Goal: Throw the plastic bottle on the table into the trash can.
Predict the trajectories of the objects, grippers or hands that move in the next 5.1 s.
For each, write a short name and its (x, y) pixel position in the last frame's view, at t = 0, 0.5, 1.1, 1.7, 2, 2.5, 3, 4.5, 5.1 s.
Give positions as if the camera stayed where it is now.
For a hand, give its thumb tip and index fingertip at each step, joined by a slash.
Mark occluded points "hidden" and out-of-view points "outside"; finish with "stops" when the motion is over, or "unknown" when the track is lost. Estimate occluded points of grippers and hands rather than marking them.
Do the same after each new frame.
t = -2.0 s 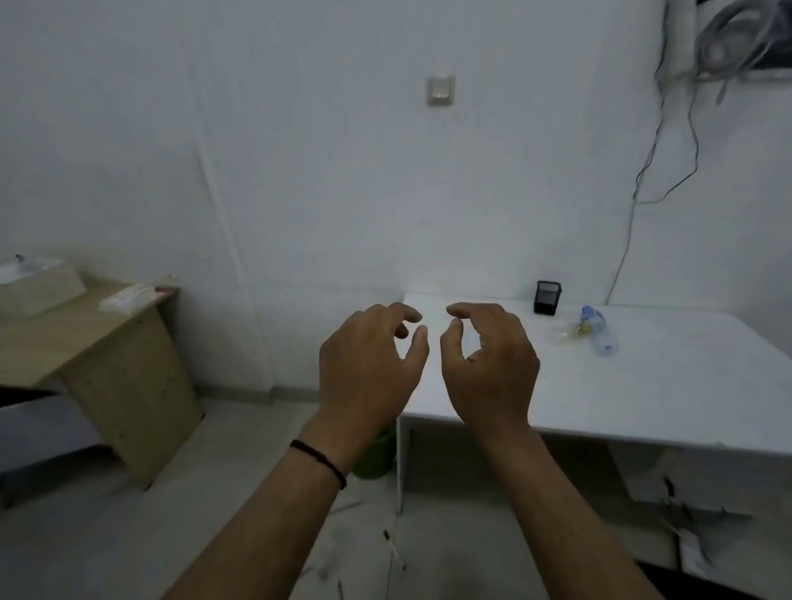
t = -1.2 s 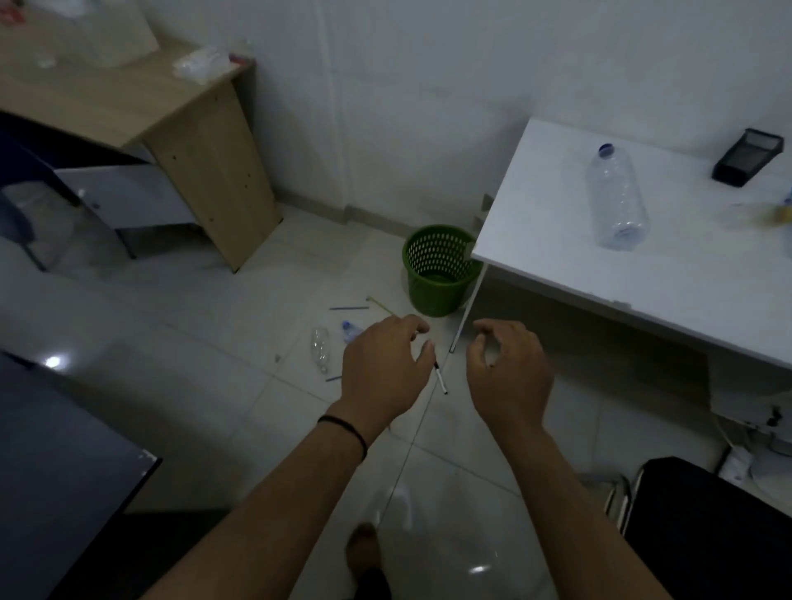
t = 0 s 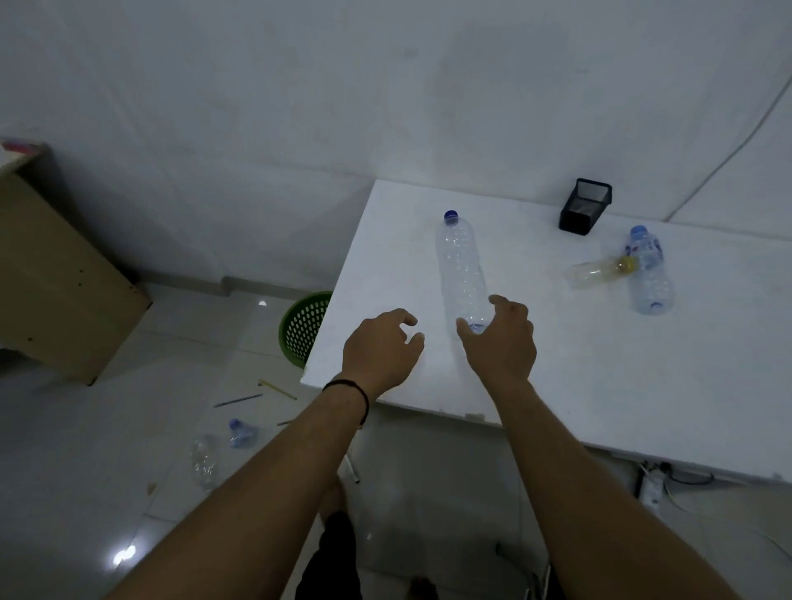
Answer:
large clear bottle with dark blue cap: (463, 272) (416, 250) (262, 231) (311, 298) (313, 312) hidden hidden hidden (338, 344)
small bottle with yellow cap: (601, 271) (601, 271) (601, 271) (601, 271) (601, 271) (601, 271) (601, 271) (312, 238) (311, 290)
left hand: (421, 331)/(415, 320) (389, 248)/(372, 250) (289, 233)/(261, 233) (328, 307)/(300, 302) (321, 310)/(295, 304) (326, 260)/(328, 260) (511, 259)/(508, 258) (318, 251)/(298, 243) (316, 298)/(296, 287)
right hand: (461, 322)/(494, 301) (392, 284)/(428, 276) (323, 261)/(345, 239) (334, 276)/(343, 262) (334, 275)/(342, 265) (351, 262)/(356, 252) (539, 270)/(540, 261) (348, 257)/(363, 241) (341, 268)/(359, 247)

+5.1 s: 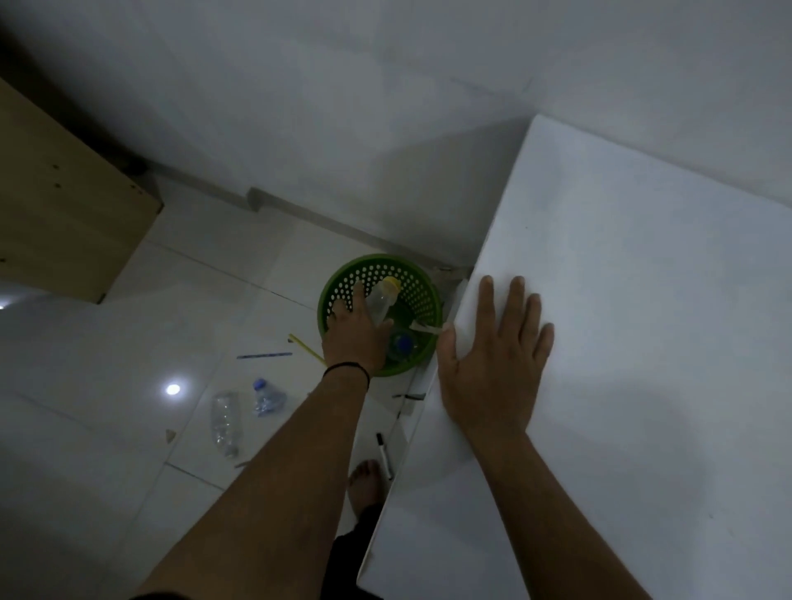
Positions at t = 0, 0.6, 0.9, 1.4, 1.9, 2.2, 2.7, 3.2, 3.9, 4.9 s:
water bottle with blue label: outside outside outside outside outside (589, 255) (349, 252) (357, 294) (380, 315) (380, 315)
left hand: (388, 322)/(358, 291) (566, 346)/(558, 334) outside outside outside (725, 296)/(627, 274) (366, 277)/(321, 257) (356, 318)/(329, 299) (359, 346)/(352, 334) outside
right hand: (455, 328)/(496, 284) (595, 348)/(603, 323) outside outside outside (683, 401)/(728, 364) (428, 325)/(442, 290) (399, 339)/(410, 316) (397, 345)/(399, 334) outside

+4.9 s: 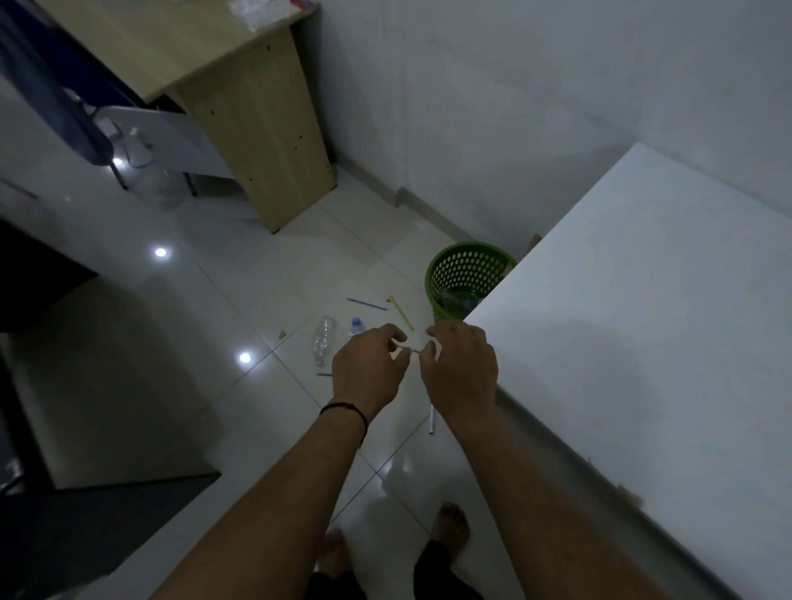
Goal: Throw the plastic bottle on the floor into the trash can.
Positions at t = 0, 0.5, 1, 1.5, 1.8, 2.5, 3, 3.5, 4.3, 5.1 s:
crushed clear plastic bottle: (391, 377) (391, 377) (391, 377) (397, 368) (397, 340) hidden hidden hidden hidden hidden
crushed bottle with blue cap: (358, 328) (358, 328) (358, 328) (358, 328) (358, 328) (357, 324) (377, 323) (402, 306) hidden hidden
clear capless plastic bottle: (324, 340) (324, 340) (324, 340) (324, 340) (324, 340) (324, 340) (324, 340) (324, 340) (324, 340) (359, 318)
left hand: (409, 347)/(403, 339) (328, 390)/(326, 380) (363, 384)/(359, 377) (384, 378)/(384, 365) (385, 355)/(382, 335) (361, 347)/(366, 329) (376, 338)/(374, 333) (389, 321)/(390, 316) (357, 337)/(349, 327) (346, 317)/(348, 315)
right hand: (429, 346)/(431, 333) (354, 392)/(357, 379) (377, 379)/(377, 370) (398, 374)/(394, 356) (403, 349)/(400, 337) (427, 303)/(437, 298) (408, 324)/(410, 315) (396, 320)/(398, 303) (380, 327)/(383, 317) (356, 332)/(356, 317)

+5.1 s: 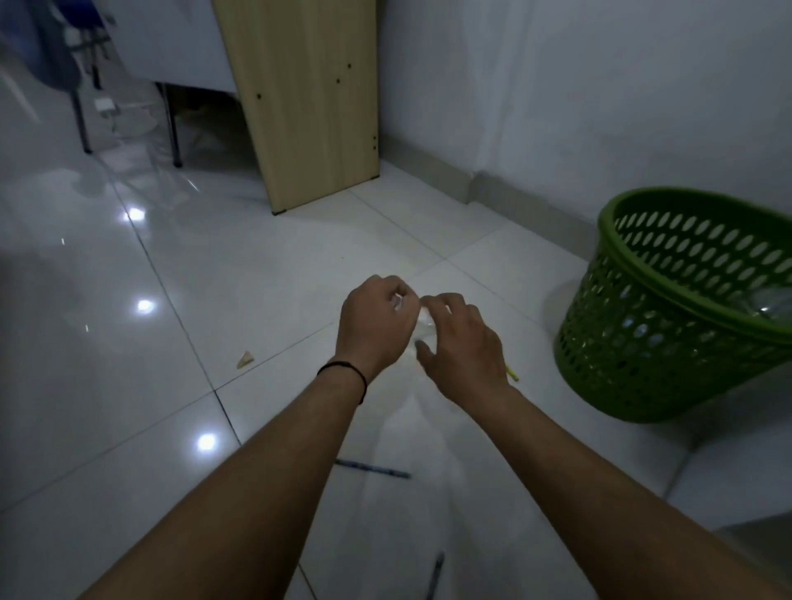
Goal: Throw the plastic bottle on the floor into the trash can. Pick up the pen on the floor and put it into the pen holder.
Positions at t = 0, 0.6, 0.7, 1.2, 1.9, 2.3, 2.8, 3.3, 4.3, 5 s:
clear capless plastic bottle: (423, 322) (729, 190) (713, 219) (685, 285) hidden hidden hidden hidden hidden hidden
white marker with black cap: outside outside outside outside (583, 579) (471, 568) (422, 547) (496, 482) (521, 347) (491, 347)
blue patterned pencil: (436, 575) (436, 575) (436, 575) (436, 575) (436, 575) (436, 575) outside (522, 574) hidden hidden
blue patterned pencil: (371, 468) (371, 468) (371, 468) (371, 468) (371, 468) (371, 468) (354, 481) (408, 461) (439, 384) (430, 338)
blue patterned pencil: (520, 424) (520, 424) (520, 424) (520, 424) (520, 424) (520, 424) (520, 424) (520, 424) (430, 383) (424, 338)
yellow pencil: (511, 372) (511, 372) (511, 372) (511, 372) (511, 372) (511, 372) (511, 372) (511, 372) (527, 344) (522, 320)
left hand: (413, 289)/(415, 291) (557, 314)/(551, 318) (577, 316)/(570, 322) (553, 390)/(545, 387) (467, 551)/(460, 539) (394, 552)/(387, 555) (354, 485)/(363, 469) (417, 445)/(418, 430) (435, 375)/(433, 382) (423, 337)/(427, 334)
right hand: (427, 337)/(431, 299) (734, 222)/(754, 188) (716, 248)/(743, 210) (626, 391)/(635, 356) (581, 598)/(575, 550) (442, 563)/(465, 579) (410, 557)/(429, 566) (480, 475)/(483, 489) (495, 358)/(507, 358) (488, 363)/(491, 362)

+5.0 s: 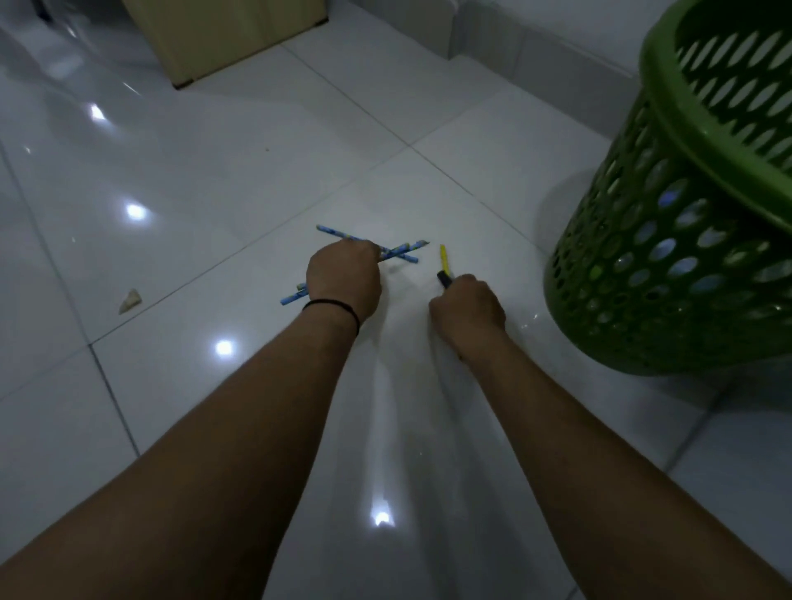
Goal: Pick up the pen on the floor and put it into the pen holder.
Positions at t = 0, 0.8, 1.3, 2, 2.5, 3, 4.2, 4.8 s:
white marker with black cap: (447, 282) (437, 283) (328, 418) (351, 441) (373, 435) (283, 449) (314, 380) (223, 369)
blue patterned pencil: hidden hidden (295, 521) (278, 573) (208, 553) (173, 575) (254, 412) (177, 442)
blue patterned pencil: (353, 272) (343, 264) (243, 394) (183, 521) (197, 569) (193, 546) (246, 415) (244, 390)
blue patterned pencil: (359, 267) (358, 260) (290, 357) (280, 423) (305, 444) (294, 433) (332, 340) (297, 350)
blue patterned pencil: (368, 244) (367, 254) (301, 351) (304, 402) (324, 425) (317, 409) (349, 327) (321, 331)
yellow pencil: (447, 270) (445, 274) (309, 355) (276, 428) (305, 455) (287, 413) (324, 355) (284, 352)
left hand: (360, 264)/(370, 258) (344, 275)/(337, 283) (302, 292)/(336, 321) (330, 354)/(333, 394) (363, 374)/(354, 418) (346, 330)/(352, 403) (375, 368)/(334, 385) (319, 247)/(288, 309)
right hand: (451, 296)/(457, 293) (443, 297)/(455, 299) (319, 335)/(312, 349) (380, 344)/(344, 374) (354, 351)/(360, 362) (349, 335)/(327, 365) (281, 254)/(285, 290) (429, 336)/(340, 349)

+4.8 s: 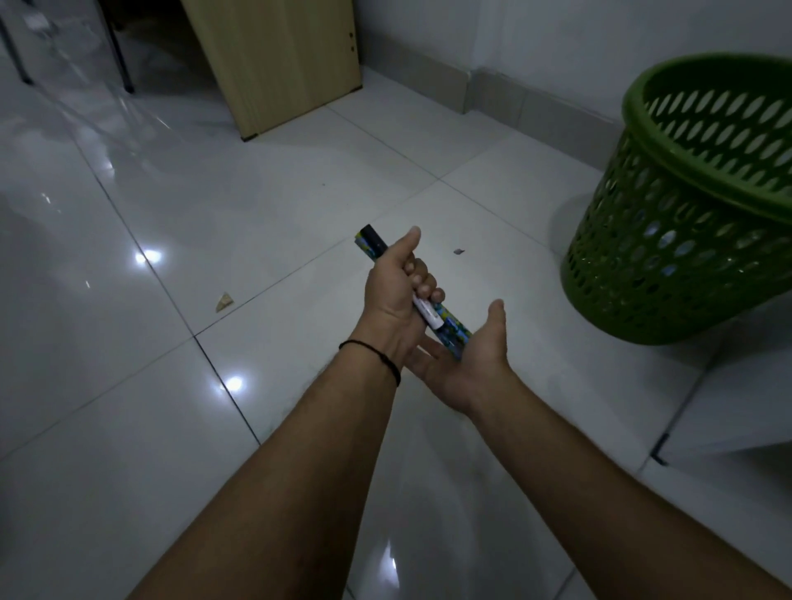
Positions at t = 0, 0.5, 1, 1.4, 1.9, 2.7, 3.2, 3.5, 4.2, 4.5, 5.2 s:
white marker with black cap: (406, 280) (411, 276) (383, 283) hidden hidden hidden hidden hidden hidden hidden hidden
blue patterned pencil: (415, 294) (411, 282) (378, 287) hidden hidden hidden hidden hidden hidden hidden hidden
blue patterned pencil: (415, 294) (408, 282) (375, 287) hidden hidden hidden hidden hidden hidden hidden hidden
blue patterned pencil: (416, 294) (411, 282) (379, 287) hidden hidden hidden hidden hidden hidden hidden hidden
blue patterned pencil: (416, 294) (412, 282) (380, 287) hidden hidden hidden hidden hidden hidden hidden hidden
yellow pencil: (412, 292) (411, 280) (380, 284) hidden hidden hidden hidden hidden hidden hidden hidden
left hand: (417, 233)/(406, 269) (435, 236)/(413, 264) (404, 241)/(416, 286) unknown
right hand: (492, 298)/(420, 316) (468, 286)/(425, 308) (412, 293)/(371, 355) unknown

